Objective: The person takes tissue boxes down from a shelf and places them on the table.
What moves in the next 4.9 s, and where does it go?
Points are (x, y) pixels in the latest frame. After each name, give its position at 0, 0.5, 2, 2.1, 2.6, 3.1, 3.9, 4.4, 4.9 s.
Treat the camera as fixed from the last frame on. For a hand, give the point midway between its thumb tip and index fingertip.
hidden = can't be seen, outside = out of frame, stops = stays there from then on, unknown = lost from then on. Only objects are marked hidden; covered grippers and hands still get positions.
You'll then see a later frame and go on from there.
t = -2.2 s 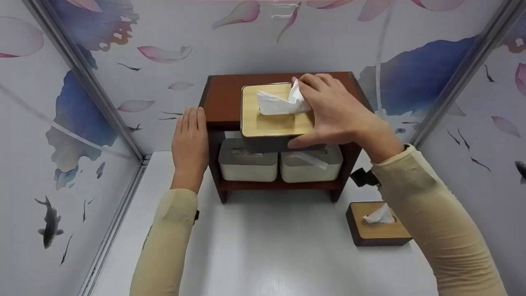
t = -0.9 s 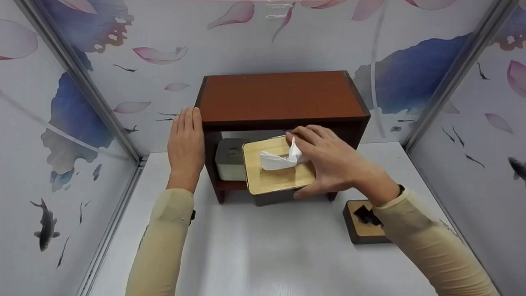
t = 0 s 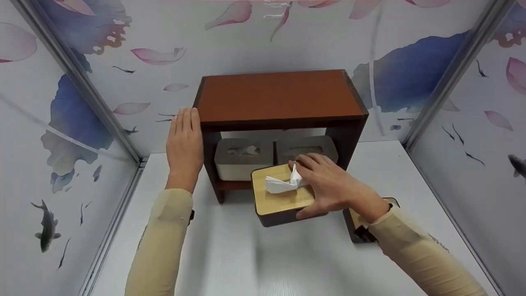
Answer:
dark tissue box with wooden lid: (285, 192) (290, 201) (306, 220) (307, 220) (312, 219) stops
right hand: (295, 189) (299, 198) (314, 219) (314, 219) (318, 219) (321, 220) (322, 222) (323, 222) (317, 213)

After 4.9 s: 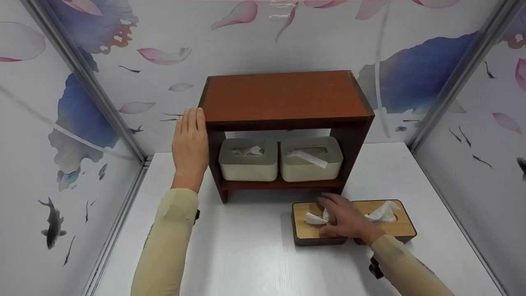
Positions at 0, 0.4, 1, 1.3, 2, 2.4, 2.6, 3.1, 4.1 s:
cream white tissue box: (311, 159) (311, 159) (311, 159) (311, 159) (310, 159) (310, 161) (310, 161) (310, 165) (311, 173)
right hand: (321, 214) (309, 205) (299, 174) (302, 160) (303, 155) (305, 158) (306, 160) (304, 163) (306, 170)

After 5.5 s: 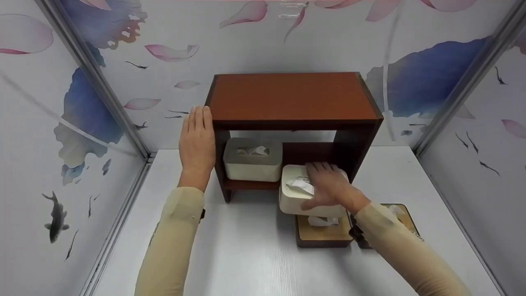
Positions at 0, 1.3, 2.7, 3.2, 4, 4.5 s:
cream white tissue box: (312, 190) (288, 199) (262, 219) (261, 223) stops
right hand: (307, 187) (281, 198) (257, 218) (256, 221) (247, 197) (267, 162)

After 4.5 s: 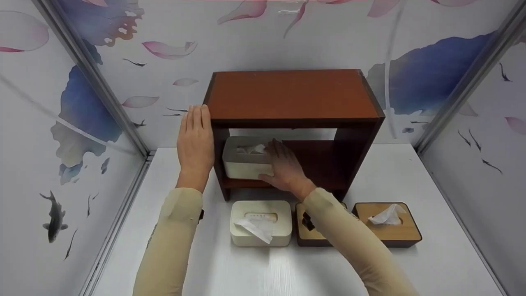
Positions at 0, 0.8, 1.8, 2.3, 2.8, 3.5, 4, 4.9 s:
cream white tissue box: (251, 158) (252, 160) (257, 168) (259, 170) (264, 175) (257, 187) (240, 196) (191, 215)
left hand: (210, 123) (208, 121) (209, 121) (209, 121) (209, 122) (208, 131) (174, 190) (155, 256)
right hand: (267, 161) (264, 159) (271, 165) (274, 167) (278, 174) (273, 184) (255, 192) (207, 212)

